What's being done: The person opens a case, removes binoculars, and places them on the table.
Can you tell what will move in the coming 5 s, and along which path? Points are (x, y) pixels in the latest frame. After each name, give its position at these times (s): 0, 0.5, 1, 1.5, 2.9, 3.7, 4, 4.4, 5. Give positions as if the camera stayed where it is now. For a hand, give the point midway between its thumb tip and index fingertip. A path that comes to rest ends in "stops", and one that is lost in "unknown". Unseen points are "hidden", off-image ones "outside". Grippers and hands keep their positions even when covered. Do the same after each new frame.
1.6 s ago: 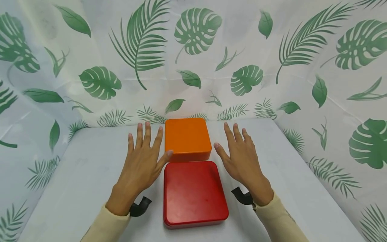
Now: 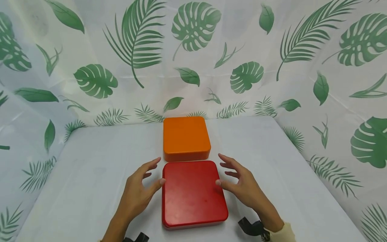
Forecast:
red square lid: (193, 192) (193, 192) (193, 192) (193, 192) (190, 194) (188, 192) (182, 191) (172, 189) (157, 193)
left hand: (170, 169) (172, 177) (171, 182) (170, 183) (167, 190) (163, 187) (156, 185) (144, 186) (128, 189)
right hand: (223, 168) (221, 178) (221, 181) (221, 181) (221, 183) (223, 182) (217, 180) (206, 174) (194, 173)

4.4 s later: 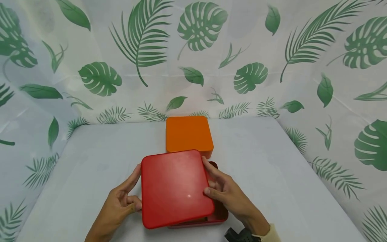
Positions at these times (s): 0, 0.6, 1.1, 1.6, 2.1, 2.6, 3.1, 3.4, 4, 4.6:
red square lid: (176, 188) (161, 191) (152, 191) (141, 191) (133, 193) (124, 195) (116, 196) (111, 197) (104, 201) (105, 199)
left hand: (148, 184) (132, 187) (123, 188) (114, 189) (108, 189) (99, 189) (93, 187) (89, 188) (85, 191) (88, 190)
right hand: (210, 174) (198, 172) (189, 173) (178, 174) (170, 176) (162, 178) (153, 181) (147, 181) (140, 186) (140, 186)

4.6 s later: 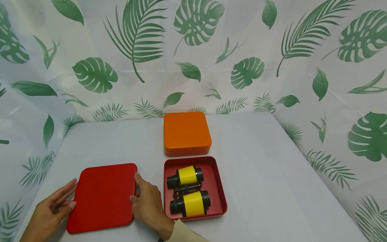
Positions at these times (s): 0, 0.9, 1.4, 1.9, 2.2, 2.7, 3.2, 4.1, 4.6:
left hand: (86, 188) (87, 187) (81, 183) (107, 176) (128, 174) (160, 175) (177, 180) (185, 180) (191, 181)
right hand: (139, 182) (139, 184) (131, 191) (148, 192) (174, 179) (202, 169) (205, 173) (205, 178) (206, 178)

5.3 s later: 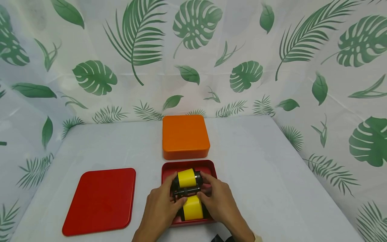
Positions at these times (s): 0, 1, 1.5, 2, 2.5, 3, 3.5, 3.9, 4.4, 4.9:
yellow and black binoculars: (188, 192) (194, 188) (198, 184) (201, 179) (205, 176) (217, 175) (231, 175) (243, 176) (253, 179) (251, 184)
left hand: (189, 184) (187, 178) (184, 176) (186, 175) (189, 171) (200, 169) (215, 170) (228, 170) (239, 174) (239, 179)
right hand: (205, 182) (211, 177) (216, 173) (220, 170) (229, 173) (240, 172) (253, 173) (264, 175) (274, 179) (271, 181)

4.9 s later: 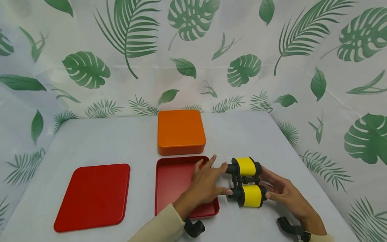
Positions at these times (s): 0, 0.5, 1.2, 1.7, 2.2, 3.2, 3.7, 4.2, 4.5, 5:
left hand: (235, 176) (235, 179) (235, 173) (198, 146) (173, 131) (168, 124) (169, 125) (169, 125) (168, 126) (166, 128)
right hand: (267, 178) (264, 177) (266, 170) (255, 146) (227, 132) (206, 122) (206, 125) stops

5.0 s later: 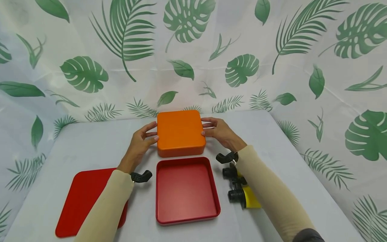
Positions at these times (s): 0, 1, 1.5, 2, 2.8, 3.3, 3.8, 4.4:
orange square lid: (180, 130) (181, 128) (174, 128) (161, 128) (139, 132) (126, 134) (117, 135) (111, 137)
left hand: (165, 129) (164, 128) (157, 128) (143, 129) (121, 133) (108, 134) (100, 135) (95, 137)
right hand: (207, 126) (210, 123) (204, 123) (191, 122) (171, 126) (159, 128) (150, 129) (143, 133)

